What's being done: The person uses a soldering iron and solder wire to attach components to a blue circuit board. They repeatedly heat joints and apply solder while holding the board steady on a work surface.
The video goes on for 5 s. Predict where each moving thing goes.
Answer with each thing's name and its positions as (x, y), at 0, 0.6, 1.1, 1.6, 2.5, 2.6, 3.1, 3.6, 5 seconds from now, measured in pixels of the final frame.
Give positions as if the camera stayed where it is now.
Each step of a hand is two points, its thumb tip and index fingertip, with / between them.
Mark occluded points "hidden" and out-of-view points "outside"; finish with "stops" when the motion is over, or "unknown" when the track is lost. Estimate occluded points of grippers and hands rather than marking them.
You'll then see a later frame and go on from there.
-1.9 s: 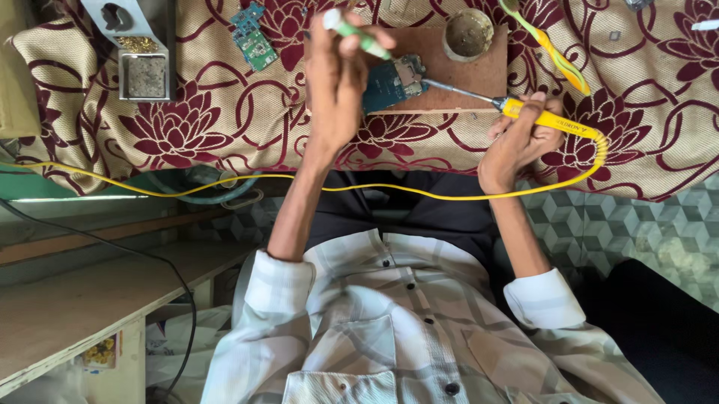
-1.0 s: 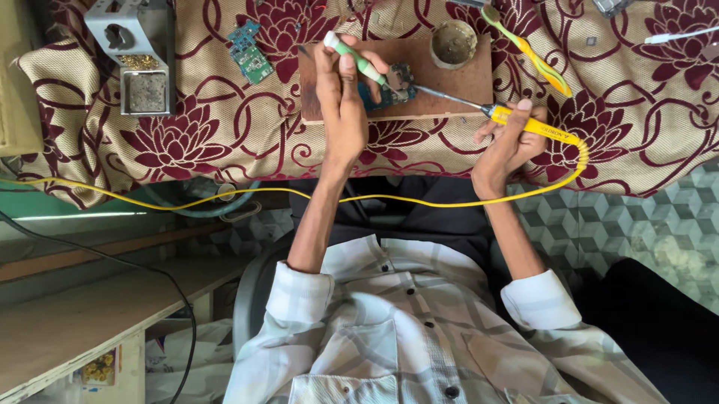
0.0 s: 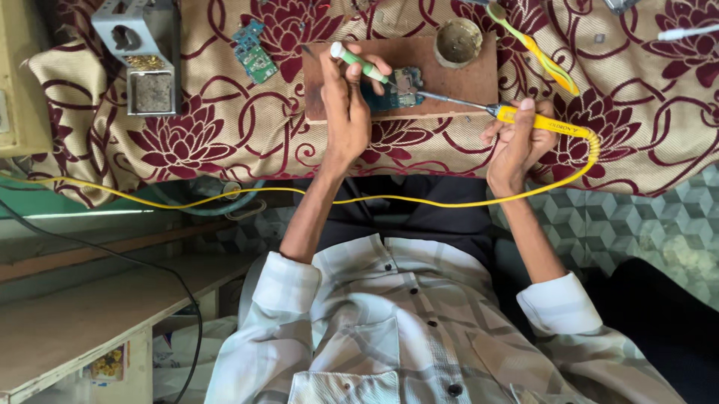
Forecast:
yellow soldering iron: (513, 114) (530, 117) (528, 116) (521, 121) (522, 115) (520, 117) (526, 120) (530, 110) (506, 59)
green and white screwdriver: (364, 66) (372, 73) (376, 75) (373, 77) (372, 73) (373, 73) (380, 79) stops
left hand: (352, 62)/(360, 52) (363, 77)/(369, 65) (364, 80)/(373, 64) (359, 90)/(366, 67) (361, 88)/(369, 64) (363, 86)/(369, 64) (368, 87)/(377, 68) stops
right hand: (529, 104)/(516, 110) (557, 107)/(534, 114) (553, 107)/(531, 114) (550, 111)/(525, 119) (550, 108)/(524, 115) (547, 108)/(523, 117) (550, 108)/(529, 116) (560, 101)/(535, 109) (489, 45)/(500, 77)

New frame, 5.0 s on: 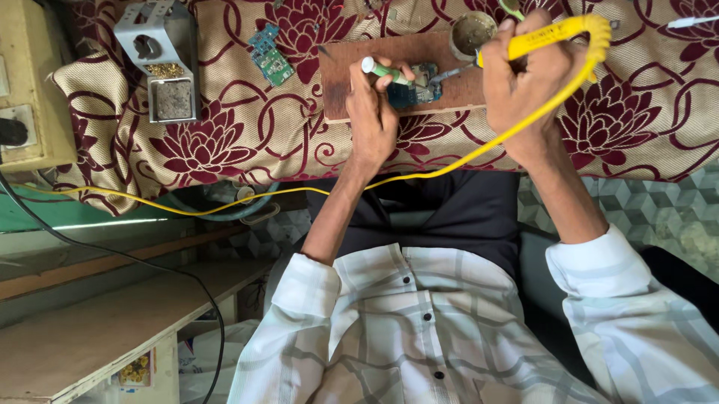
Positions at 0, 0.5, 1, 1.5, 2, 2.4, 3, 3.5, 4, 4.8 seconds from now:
yellow soldering iron: (517, 46) (491, 37) (477, 62) (492, 63) (494, 93) (498, 81) (513, 117) (515, 88) (517, 109) (533, 112)
green and white screwdriver: (389, 72) (391, 76) (394, 72) (394, 77) (399, 81) (389, 81) (396, 85) (397, 91) (391, 60) (375, 64)
blue circuit board: (412, 89) (418, 91) (418, 87) (420, 92) (423, 90) (418, 88) (428, 91) (424, 92) (420, 86) (411, 86)
left hand: (378, 86)/(384, 63) (380, 87)/(388, 64) (383, 83)/(389, 61) (387, 87)/(391, 68) (393, 103)/(395, 77) (387, 100)/(388, 72) (392, 96)/(394, 80) (389, 104)/(394, 83) (379, 68)/(389, 48) (368, 63)/(374, 50)
right hand: (498, 34)/(511, 65) (474, 38)/(481, 47) (453, 48)/(457, 60) (469, 45)/(484, 76) (480, 67)/(489, 95) (485, 58)/(494, 86) (493, 94)/(505, 119) (505, 65)/(511, 93) (516, 87)/(518, 116) (549, 90)/(540, 117)

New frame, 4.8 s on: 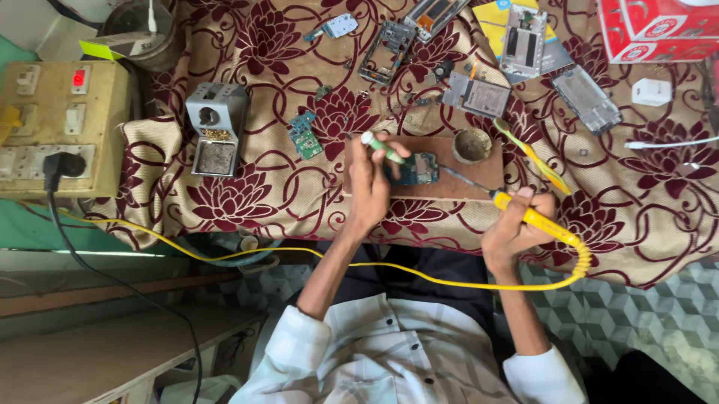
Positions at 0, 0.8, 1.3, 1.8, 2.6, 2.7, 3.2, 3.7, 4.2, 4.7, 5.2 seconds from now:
yellow soldering iron: (512, 205) (520, 201) (496, 210) (508, 207) (502, 202) (497, 203) (516, 200) (535, 181) (538, 177) (518, 181) (526, 197)
green and white screwdriver: (384, 149) (392, 152) (389, 154) (388, 148) (386, 152) (384, 152) (389, 154) (389, 158) (391, 158) (383, 157) (390, 165)
left hand: (379, 148)/(385, 138) (386, 157)/(390, 146) (380, 164)/(387, 148) (381, 149)/(384, 140) (379, 160)/(383, 145) (377, 160)/(382, 144) (379, 171)/(386, 153) (379, 173)/(386, 155) (378, 174)/(387, 155) (376, 168)/(380, 154) (382, 171)/(389, 160)
right hand: (525, 190)/(518, 210) (540, 188)/(530, 200) (509, 198)/(499, 211) (521, 195)/(512, 209) (515, 192)/(506, 202) (512, 193)/(502, 203) (533, 192)/(520, 202) (551, 166)/(546, 185) (557, 162)/(551, 179) (518, 186)/(522, 172) (549, 194)/(533, 191)

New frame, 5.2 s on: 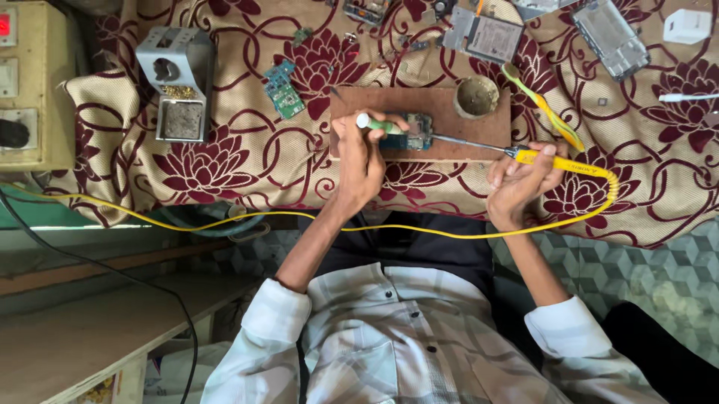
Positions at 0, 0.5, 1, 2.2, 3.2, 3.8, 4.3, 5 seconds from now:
yellow soldering iron: (529, 157) (522, 159) (519, 161) (519, 158) (519, 153) stops
left hand: (373, 132)/(381, 119) (361, 127)/(361, 119) (366, 131)/(371, 118) (375, 133)/(379, 124) (372, 135)/(380, 122) (372, 136)/(378, 120) (366, 127)/(366, 119) (370, 130)/(372, 122)
right hand: (555, 153)/(536, 150) (549, 156)/(535, 151) (542, 153)/(528, 153) (541, 148)/(528, 150) (541, 143)/(524, 148) (536, 141)/(522, 147) (541, 142)/(524, 147) (535, 139)/(520, 145)

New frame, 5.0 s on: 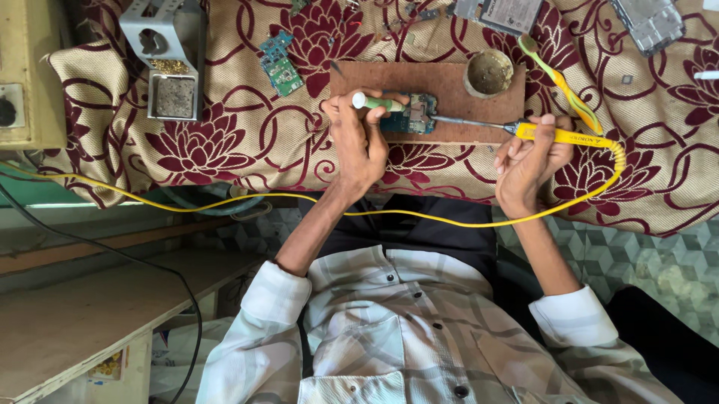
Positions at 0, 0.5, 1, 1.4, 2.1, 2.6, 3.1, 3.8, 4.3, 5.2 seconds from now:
right hand: (551, 119)/(535, 126) (554, 118)/(538, 126) (549, 120)/(537, 129) (550, 120)/(540, 131) (561, 118)/(538, 126) (551, 120)/(536, 129) (549, 118)/(538, 134) (537, 107)/(533, 125) (556, 109)/(546, 117) (539, 109)/(536, 126)

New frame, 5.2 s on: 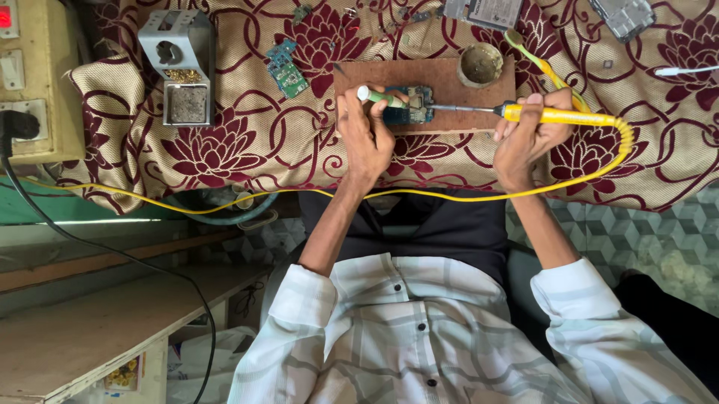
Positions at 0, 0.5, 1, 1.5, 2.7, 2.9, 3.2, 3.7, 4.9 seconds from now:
yellow soldering iron: (518, 112) (525, 106) (525, 107) (508, 103) (495, 123) (506, 115) (511, 114) (517, 109) (524, 109)
green and white screwdriver: (382, 98) (381, 99) (383, 101) (380, 101) (358, 102) (358, 102) (358, 102) (358, 102) (347, 122)
left hand: (379, 97)/(377, 94) (378, 98)/(378, 95) (377, 101)/(381, 96) (377, 99)/(377, 94) (454, 262)/(496, 220) (445, 272)/(475, 236) (491, 293)/(517, 267) (502, 304)/(507, 288) (353, 131)/(341, 119)
right hand: (534, 96)/(532, 113) (549, 93)/(539, 103) (542, 95)/(538, 105) (522, 80)/(518, 102) (483, 104)/(490, 120) (502, 97)/(508, 117) (505, 95)/(510, 112) (509, 93)/(513, 110) (518, 94)/(520, 115)

